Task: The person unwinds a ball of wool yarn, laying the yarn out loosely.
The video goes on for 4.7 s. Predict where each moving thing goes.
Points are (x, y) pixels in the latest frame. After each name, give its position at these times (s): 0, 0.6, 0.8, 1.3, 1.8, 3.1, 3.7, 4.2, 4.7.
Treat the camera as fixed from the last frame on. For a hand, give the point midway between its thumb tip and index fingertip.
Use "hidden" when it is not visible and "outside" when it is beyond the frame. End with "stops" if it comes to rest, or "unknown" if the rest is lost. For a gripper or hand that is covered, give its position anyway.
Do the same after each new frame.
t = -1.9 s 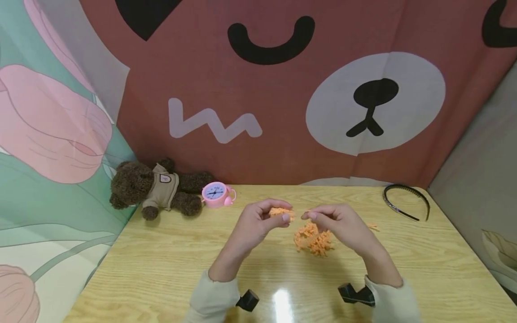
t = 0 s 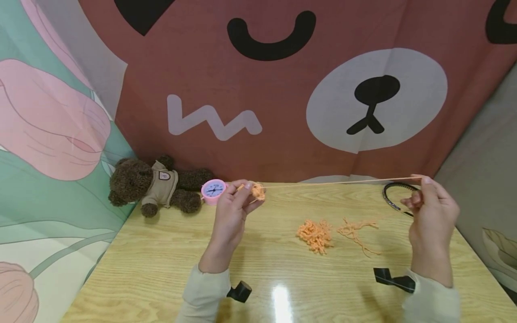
orange wool yarn: (258, 191) (260, 189) (267, 194) (265, 196) (263, 197) (249, 189) (271, 200) (276, 199) (260, 191)
left hand: (253, 185) (255, 184) (263, 187) (271, 191) (270, 196) (256, 186) (281, 198) (277, 198) (258, 187)
right hand: (421, 176) (394, 179) (342, 185) (295, 214) (375, 177) (396, 188) (294, 206) (343, 189) (358, 190)

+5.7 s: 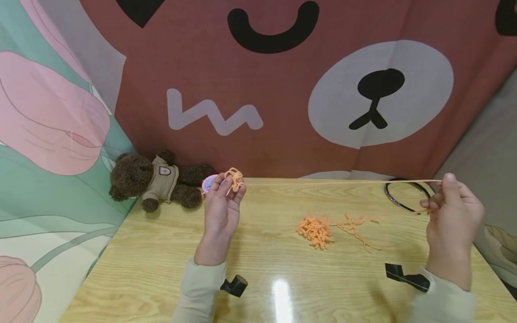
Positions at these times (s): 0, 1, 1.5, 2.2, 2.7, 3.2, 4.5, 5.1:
orange wool yarn: (234, 179) (273, 189) (260, 185) (236, 176) (231, 175) (245, 184) (259, 182) (245, 180)
left hand: (230, 175) (271, 186) (259, 182) (235, 176) (225, 173) (242, 179) (253, 178) (237, 176)
right hand: (445, 179) (302, 199) (306, 202) (367, 180) (417, 179) (387, 187) (328, 191) (375, 175)

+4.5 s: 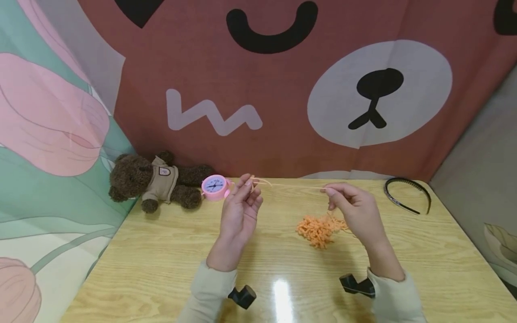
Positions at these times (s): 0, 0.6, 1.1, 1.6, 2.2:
orange wool yarn: (258, 182) (245, 180) (244, 189) (234, 186) (235, 188)
left hand: (252, 179) (237, 176) (236, 182) (219, 182) (223, 181)
right hand: (327, 191) (374, 175) (384, 174) (422, 176) (399, 183)

